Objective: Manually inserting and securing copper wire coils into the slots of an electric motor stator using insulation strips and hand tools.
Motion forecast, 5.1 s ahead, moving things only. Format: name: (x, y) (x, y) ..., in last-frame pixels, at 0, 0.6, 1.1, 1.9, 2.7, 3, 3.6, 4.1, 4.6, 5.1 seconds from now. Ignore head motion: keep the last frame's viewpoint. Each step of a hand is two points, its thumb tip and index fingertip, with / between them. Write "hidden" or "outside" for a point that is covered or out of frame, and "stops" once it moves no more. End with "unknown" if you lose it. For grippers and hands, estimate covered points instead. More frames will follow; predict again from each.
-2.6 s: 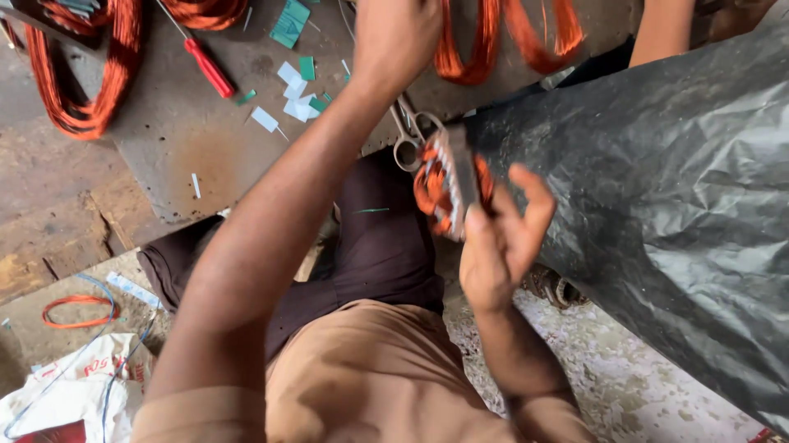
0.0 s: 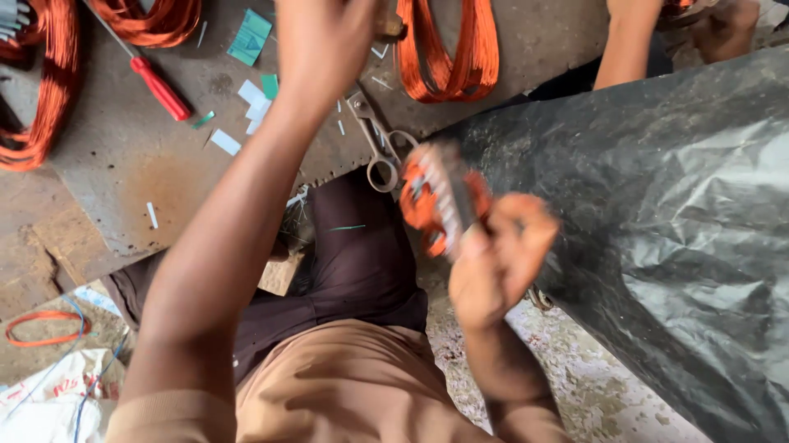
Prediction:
silver-framed stator with copper windings: (444, 199) (446, 5) outside outside stops
black stator with white label: (6, 18) (6, 18) (6, 18) (6, 18) (6, 18) (6, 18) (6, 18) (6, 18) outside (97, 186)
right hand: (473, 232)/(513, 200) outside (467, 4)/outside (212, 196)/(208, 182) (191, 242)/(199, 234) (172, 209)/(182, 202) (91, 241)/(109, 224) outside outside outside/(29, 252)

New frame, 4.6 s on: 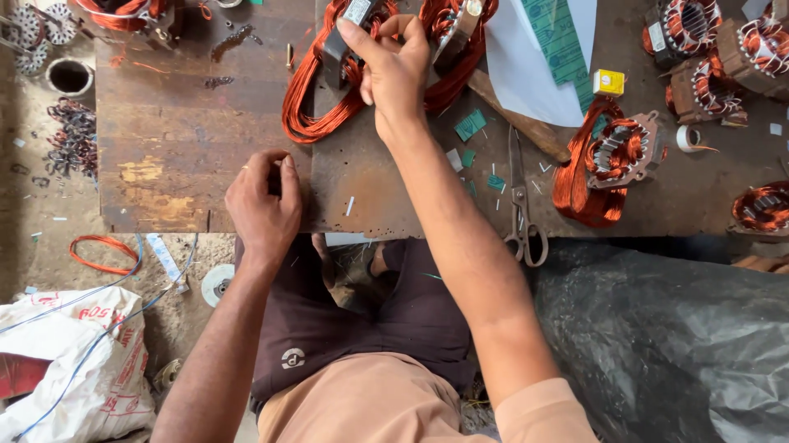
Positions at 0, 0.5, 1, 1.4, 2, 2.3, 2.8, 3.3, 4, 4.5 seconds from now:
black stator with white label: (353, 31) (360, 159) (360, 191) (354, 195) (333, 207) (360, 196) (364, 199) (365, 198) (367, 200) (372, 198)
red-handled screwdriver: (401, 116) (401, 116) (401, 116) (401, 116) (412, 149) (419, 275) (379, 254) (375, 249) (370, 247) (367, 244)
left hand: (287, 161)/(283, 158) (284, 160)/(280, 159) (369, 204)/(330, 168) (338, 190)/(323, 168) (339, 235)/(312, 182) (361, 172)/(343, 150) (383, 192)/(365, 182) (382, 193)/(358, 186) (384, 194)/(361, 189) (390, 194)/(366, 187)
right hand: (349, 28)/(382, 36) (358, 177)/(392, 174) (404, 228)/(411, 219) (420, 194)/(424, 193) (412, 171)/(421, 152) (418, 282)/(420, 263) (386, 276)/(382, 251) (387, 277)/(380, 249) (382, 275)/(376, 247) (380, 269)/(371, 238)

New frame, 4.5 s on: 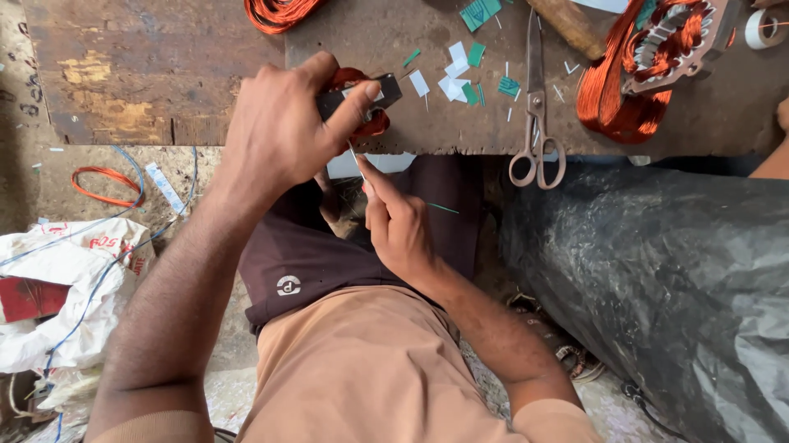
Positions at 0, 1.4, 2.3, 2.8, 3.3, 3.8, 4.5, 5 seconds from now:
black stator with white label: (357, 102) (360, 91) (369, 86) (374, 91) (372, 92) (368, 89) (372, 88) (372, 80)
red-handled screwdriver: (359, 164) hidden (355, 155) (371, 165) (376, 173) (364, 160) (362, 145) (361, 134)
left hand: (373, 88)/(347, 84) (366, 64)/(374, 60) (377, 39)/(369, 39) (397, 55)/(378, 30) (387, 64)/(368, 47) (379, 67)/(366, 54) (383, 67)/(376, 46) (388, 49)/(381, 44)
right hand: (371, 190)/(359, 153) (300, 211)/(330, 206) (339, 208)/(362, 219) (329, 239)/(382, 239) (333, 249)/(383, 244) (321, 220)/(370, 228) (293, 182)/(331, 191) (305, 191)/(349, 202)

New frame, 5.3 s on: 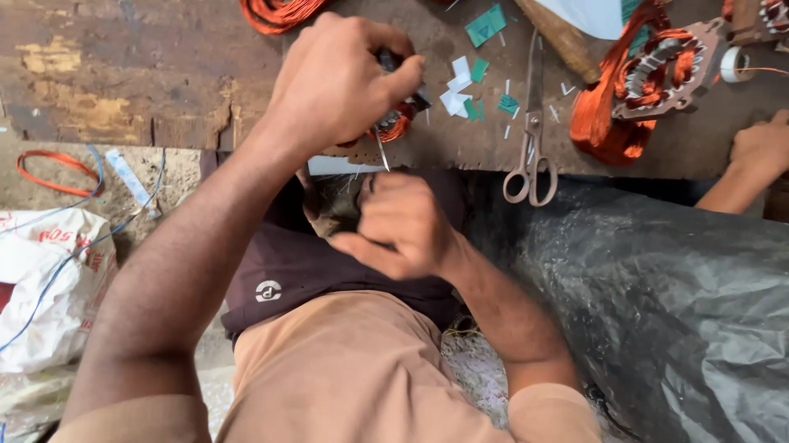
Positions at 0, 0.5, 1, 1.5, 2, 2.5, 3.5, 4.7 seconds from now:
black stator with white label: (392, 94) (389, 92) (370, 91) (370, 87) (371, 87) (370, 86) (351, 140) (331, 108)
red-handled screwdriver: (387, 167) (449, 168) (441, 155) (438, 150) (436, 151) (435, 149) (419, 176) (434, 165)
left hand: (415, 65)/(404, 54) (415, 65)/(401, 53) (383, 66)/(376, 58) (388, 66)/(380, 61) (384, 65)/(375, 60) (387, 68)/(375, 72) (359, 144)/(368, 123) (335, 92)/(344, 80)
right hand: (335, 242)/(380, 244) (365, 165)/(360, 145) (359, 135)/(346, 120) (362, 133)/(353, 125) (359, 131)/(349, 118) (362, 130)/(353, 123) (452, 226)/(424, 224) (502, 203)/(459, 211)

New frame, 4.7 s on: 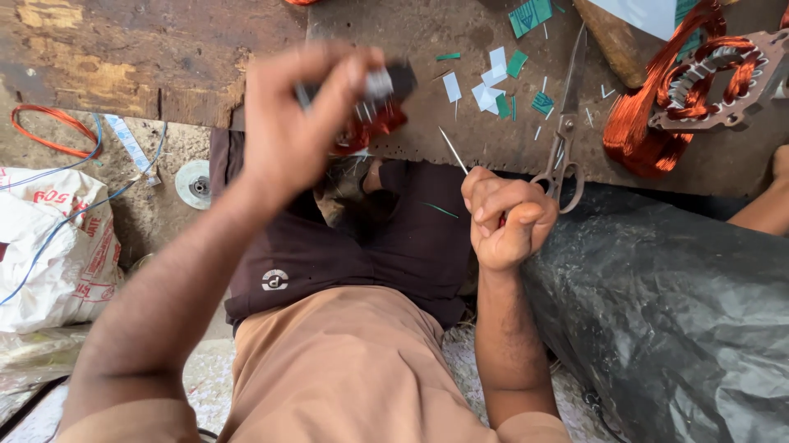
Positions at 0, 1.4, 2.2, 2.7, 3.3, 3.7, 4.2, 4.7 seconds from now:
black stator with white label: (360, 96) (361, 80) (384, 95) (391, 114) stops
red-handled screwdriver: (466, 170) (366, 183) (450, 172) (455, 87) stops
small copper wire coil: hidden hidden hidden hidden hidden outside (393, 271) (446, 273)
left hand: (368, 80)/(376, 65) (362, 50)/(377, 48) (382, 92)/(368, 51) (338, 42)/(343, 13) unknown
right hand: (539, 221)/(486, 220) (327, 269)/(358, 263) (427, 247)/(437, 253) (469, 112)/(464, 119) (472, 103)/(476, 103) (487, 99)/(486, 97) (450, 273)/(428, 223) (464, 282)/(464, 265)

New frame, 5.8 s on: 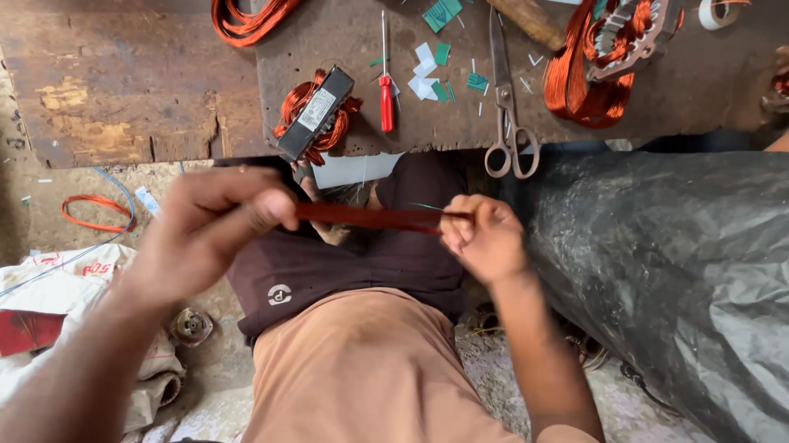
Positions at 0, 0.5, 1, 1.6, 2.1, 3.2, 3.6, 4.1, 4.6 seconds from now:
small copper wire coil: (376, 219) (382, 206) (380, 202) (402, 201) (459, 208) (416, 125) (410, 121) (400, 117) (398, 114)
left hand: (305, 214)/(305, 236) (321, 170)/(328, 200) (315, 168)/(336, 192) (342, 191)/(346, 177) (275, 87)/(267, 74) (316, 94)/(315, 90) (314, 94)/(307, 86) (319, 90)/(319, 79) (321, 91)/(319, 81)
right hand: (480, 226)/(465, 239) (473, 205)/(460, 195) (352, 229)/(358, 214) (389, 228)/(396, 218) (442, 232)/(448, 227) (357, 119)/(363, 108) stops

